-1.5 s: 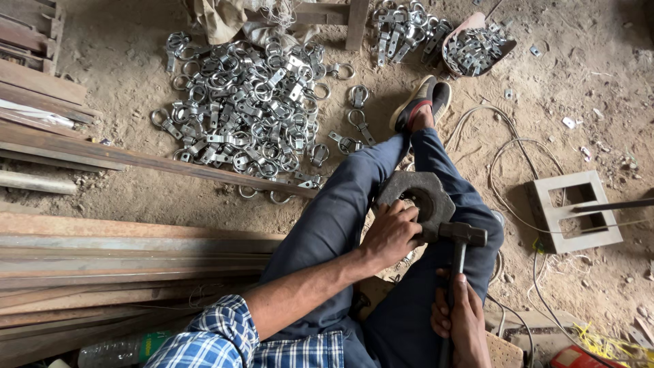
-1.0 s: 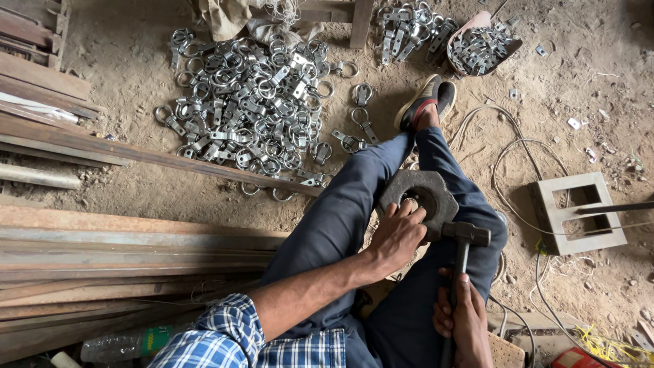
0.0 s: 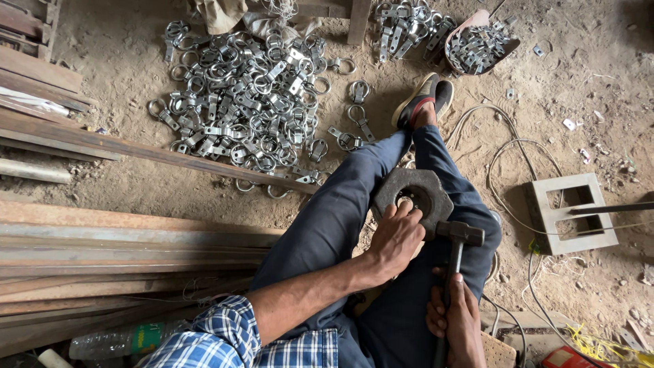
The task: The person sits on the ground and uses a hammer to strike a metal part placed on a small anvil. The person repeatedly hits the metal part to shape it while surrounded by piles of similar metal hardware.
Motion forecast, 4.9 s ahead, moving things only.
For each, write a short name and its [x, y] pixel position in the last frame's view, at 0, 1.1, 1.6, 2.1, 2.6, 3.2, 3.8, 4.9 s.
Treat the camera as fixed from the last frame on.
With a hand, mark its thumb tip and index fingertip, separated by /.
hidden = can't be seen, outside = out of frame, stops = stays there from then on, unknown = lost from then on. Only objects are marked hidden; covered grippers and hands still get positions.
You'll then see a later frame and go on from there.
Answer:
dark steel hammer: [455, 267] [451, 267] [449, 265] [451, 272] [456, 270] [453, 270] [502, 274] [548, 275]
steel chisel: hidden hidden [382, 263] [411, 243] [414, 212] [431, 216] [437, 219] [436, 224]
left hand: [415, 234]/[407, 240] [350, 309]/[346, 299] [381, 270]/[380, 252] [414, 228]/[421, 207] [418, 210]/[426, 189] [434, 223]/[454, 200] [440, 233]/[443, 176] [440, 236]/[427, 169]
right hand: [457, 273]/[432, 273] [457, 276]/[430, 275] [454, 273]/[428, 270] [455, 277]/[431, 272] [460, 276]/[434, 271] [457, 276]/[431, 273] [494, 289]/[479, 281] [528, 301]/[520, 293]

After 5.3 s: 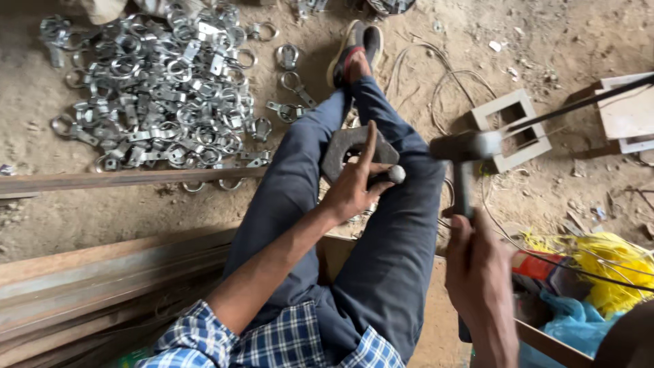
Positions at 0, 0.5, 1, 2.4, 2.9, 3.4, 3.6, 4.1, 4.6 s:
dark steel hammer: [463, 194] [438, 189] [457, 191] [490, 198] [496, 205] [435, 227] [427, 231] [422, 224] [423, 225]
steel chisel: [388, 176] [381, 166] [377, 159] [379, 166] [380, 165] [372, 158] [363, 221] hidden hidden
left hand: [394, 185]/[367, 120] [385, 178]/[358, 115] [384, 171]/[358, 110] [387, 175]/[360, 114] [385, 175]/[355, 112] [377, 173]/[379, 144] [361, 236]/[370, 211] [325, 267]/[328, 260] [354, 191]/[356, 189]
right hand: [459, 218]/[455, 223] [436, 209]/[422, 209] [455, 210]/[438, 213] [474, 228]/[466, 226] [476, 226]/[462, 228] [438, 241]/[420, 243] [430, 242]/[411, 248] [428, 237]/[407, 241] [430, 235]/[407, 240]

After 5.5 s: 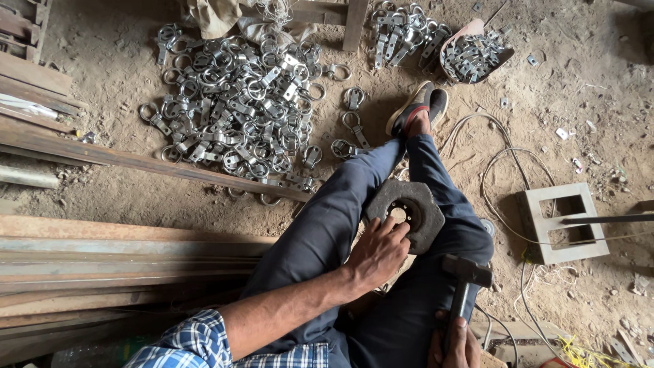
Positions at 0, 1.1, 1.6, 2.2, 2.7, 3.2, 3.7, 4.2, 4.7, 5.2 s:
dark steel hammer: [459, 303] [458, 301] [458, 302] [421, 273] [418, 273] [461, 279] [416, 271] [453, 275] [440, 269] [446, 262]
left hand: [398, 248]/[391, 250] [401, 237]/[413, 228] [408, 244]/[413, 233] [407, 244]/[402, 192] [412, 244]/[397, 191] [405, 245]/[395, 191] [403, 241]/[399, 190] [402, 244]/[402, 193] [401, 245]/[399, 193] [400, 251]/[397, 191]
right hand: [468, 322]/[441, 316] [466, 318]/[436, 317] [467, 319]/[439, 315] [417, 293]/[423, 289] [417, 292]/[414, 286] [454, 302]/[444, 305] [413, 296]/[414, 295] [448, 300]/[450, 300] [432, 292]/[429, 289] [436, 289]/[436, 293]

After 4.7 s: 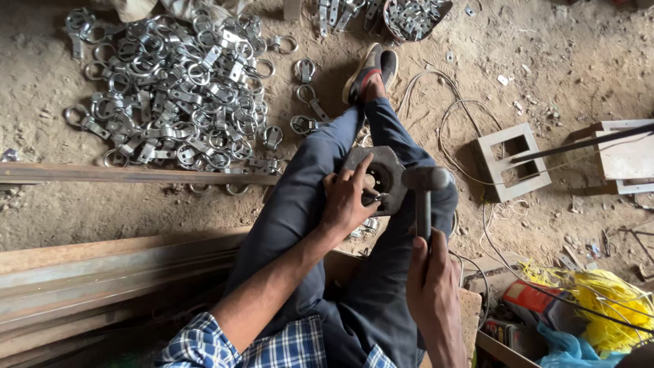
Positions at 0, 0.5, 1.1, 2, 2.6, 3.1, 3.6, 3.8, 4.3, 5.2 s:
dark steel hammer: [423, 220] [427, 212] [406, 221] [451, 205] [468, 204] [439, 209] [425, 211] [513, 204] [491, 205] [418, 233]
left hand: [380, 205]/[370, 154] [380, 211]/[367, 153] [382, 219]/[362, 153] [377, 222]/[378, 197] [379, 220]/[378, 195] [375, 218]/[375, 194] [378, 217]/[378, 196] [379, 218]/[378, 196] [379, 220]/[379, 197] [381, 219]/[372, 194]
right hand: [420, 242]/[415, 240] [422, 239]/[422, 243] [400, 236]/[410, 243] [444, 232]/[443, 234] [460, 231]/[467, 232] [439, 233]/[450, 236] [421, 233]/[434, 235] [486, 234]/[491, 231] [480, 238]/[483, 234] [420, 254]/[427, 249]

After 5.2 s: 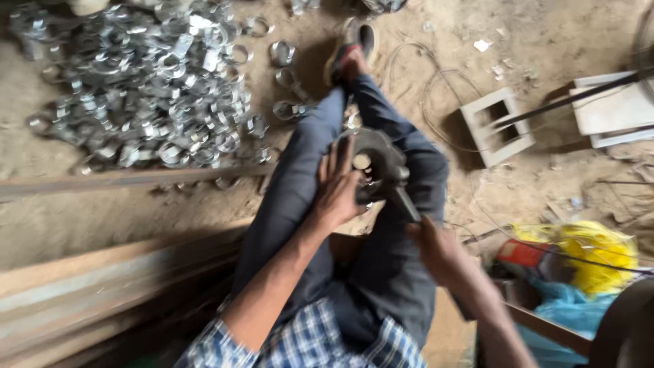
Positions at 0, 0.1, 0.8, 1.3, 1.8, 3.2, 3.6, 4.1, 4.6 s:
dark steel hammer: [409, 208] [414, 215] [419, 224] [419, 149] [415, 79] [440, 46] [425, 75] [419, 100] [426, 201]
small metal ring clamp: [367, 183] [366, 183] [365, 128] [365, 126] [363, 126] [370, 135] [370, 135] [367, 134] [367, 131]
left hand: [371, 198]/[360, 174] [373, 200]/[362, 168] [373, 125]/[365, 120] [358, 149]/[361, 122] [360, 149]/[360, 120] [360, 154]/[364, 130] [358, 156]/[361, 134] [361, 155]/[363, 130] [374, 146]/[365, 113]
right hand: [413, 229]/[419, 222] [417, 245]/[425, 228] [430, 259]/[434, 238] [417, 169]/[424, 173] [418, 99]/[423, 107] [432, 75]/[435, 86] [429, 96]/[428, 109] [423, 112]/[421, 132] [426, 214]/[413, 220]

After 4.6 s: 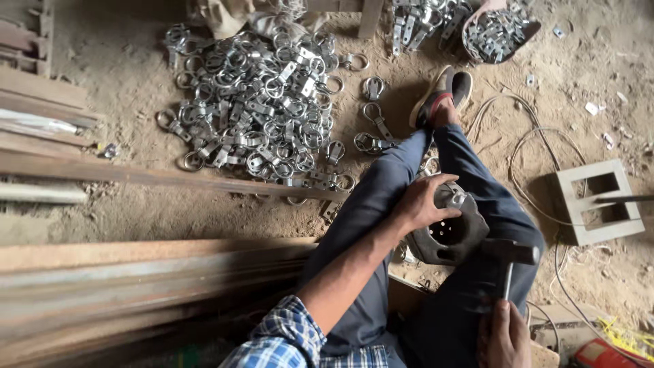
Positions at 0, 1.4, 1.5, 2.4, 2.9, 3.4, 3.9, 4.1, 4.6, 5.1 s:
dark steel hammer: [506, 286] [512, 276] [513, 273] [510, 275] [510, 285] [503, 274] stops
small metal ring clamp: [454, 196] [441, 180] [439, 176] [441, 193] [439, 205] [436, 201] [434, 197] [434, 196] [435, 193] [439, 193]
left hand: [458, 213]/[456, 179] [446, 187]/[443, 185] [441, 185]/[436, 187] [439, 200]/[438, 183] [438, 214]/[442, 194] [440, 219]/[439, 191] [444, 211]/[438, 186] [443, 206]/[438, 187] [439, 200]/[435, 185] [434, 191]/[433, 189]
right hand: [503, 302]/[485, 303] [511, 285]/[488, 285] [514, 281]/[489, 281] [511, 283]/[488, 284] [511, 289]/[484, 291] [502, 288]/[483, 284] [508, 278]/[483, 277] stops

